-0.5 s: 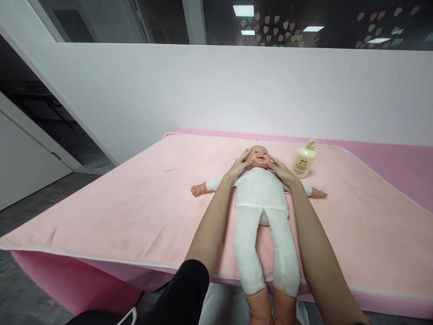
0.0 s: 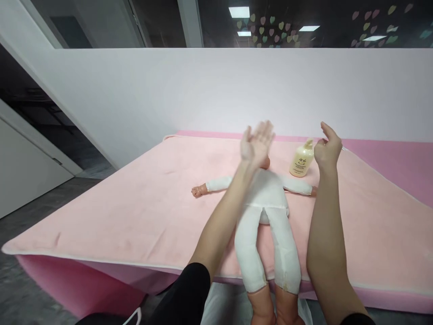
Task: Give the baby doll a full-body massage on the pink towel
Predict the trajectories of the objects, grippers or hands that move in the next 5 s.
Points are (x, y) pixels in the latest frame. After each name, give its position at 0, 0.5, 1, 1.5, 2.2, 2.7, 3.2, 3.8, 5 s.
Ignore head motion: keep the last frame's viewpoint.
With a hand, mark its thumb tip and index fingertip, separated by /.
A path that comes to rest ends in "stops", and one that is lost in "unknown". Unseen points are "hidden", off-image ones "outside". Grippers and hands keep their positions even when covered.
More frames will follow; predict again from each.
left hand: (250, 129)/(263, 124) (302, 131)/(301, 128) (273, 208)/(280, 199) (259, 191)/(254, 176) (243, 185)/(246, 173) (267, 205)/(275, 197) (245, 184)/(246, 170) (264, 206)/(275, 207) (244, 190)/(256, 182)
right hand: (315, 140)/(315, 125) (306, 155)/(308, 138) (320, 134)/(311, 126) (257, 190)/(246, 191) (259, 194)/(254, 183) (278, 183)/(274, 177) (258, 202)/(250, 201) (269, 187)/(269, 176) (264, 188)/(264, 177)

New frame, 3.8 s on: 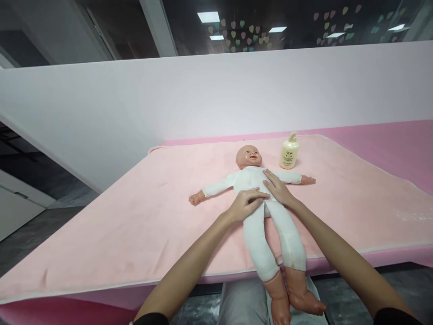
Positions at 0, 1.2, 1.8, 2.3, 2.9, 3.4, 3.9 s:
left hand: (261, 199)/(271, 199) (240, 188)/(251, 178) (254, 186)/(258, 176) (231, 180)/(232, 173) (268, 198)/(272, 194) (262, 191)/(266, 183) (238, 180)/(233, 175)
right hand: (263, 181)/(261, 171) (258, 183)/(257, 173) (265, 182)/(259, 176) (251, 192)/(243, 188) (268, 177)/(263, 169) (273, 177)/(267, 171) (272, 177)/(267, 173)

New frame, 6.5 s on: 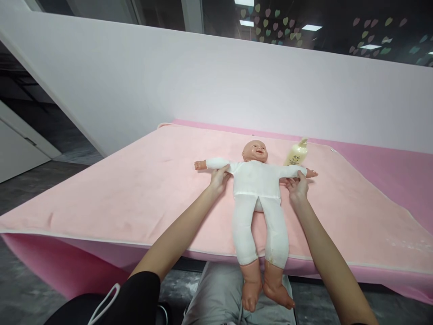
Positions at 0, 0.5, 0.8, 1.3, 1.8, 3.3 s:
left hand: (230, 165)/(226, 164) (223, 161)/(219, 161) (224, 163)/(220, 161) (224, 162)/(221, 161) (224, 162)/(222, 162) (211, 162)/(202, 160)
right hand: (297, 172)/(297, 172) (291, 171)/(293, 171) (288, 175)/(292, 174) (280, 176)/(283, 175) (280, 175)/(283, 176) unknown

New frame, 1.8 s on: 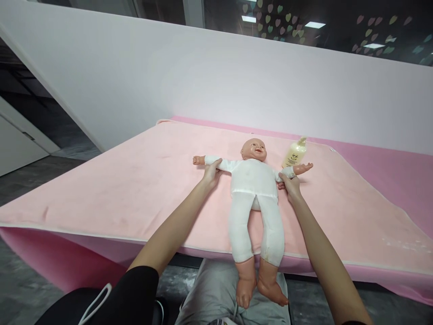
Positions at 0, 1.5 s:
left hand: (222, 160)/(220, 160) (209, 160)/(200, 158)

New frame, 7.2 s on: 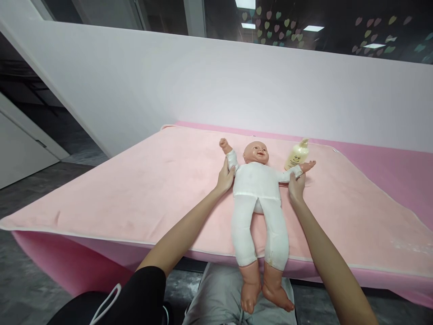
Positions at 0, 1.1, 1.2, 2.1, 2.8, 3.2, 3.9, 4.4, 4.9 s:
right hand: (292, 173)/(301, 165) (292, 174)/(297, 170) (291, 173)/(297, 169) (291, 173)/(295, 170) (284, 172)/(288, 165) (289, 173)/(293, 168) (293, 173)/(295, 171) (277, 178)/(277, 166) (286, 173)/(289, 171)

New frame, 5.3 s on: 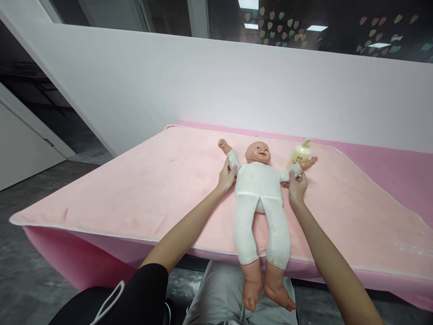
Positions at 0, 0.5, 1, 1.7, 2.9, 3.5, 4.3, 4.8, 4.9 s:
left hand: (237, 166)/(233, 157) (242, 171)/(242, 158) (238, 167)/(236, 158) (230, 166)/(229, 164) (236, 172)/(240, 171) (239, 174)/(243, 176) stops
right hand: (291, 172)/(293, 169) (281, 176)/(282, 167) (288, 172)/(290, 168) (295, 177)/(298, 176) (280, 184)/(277, 185) stops

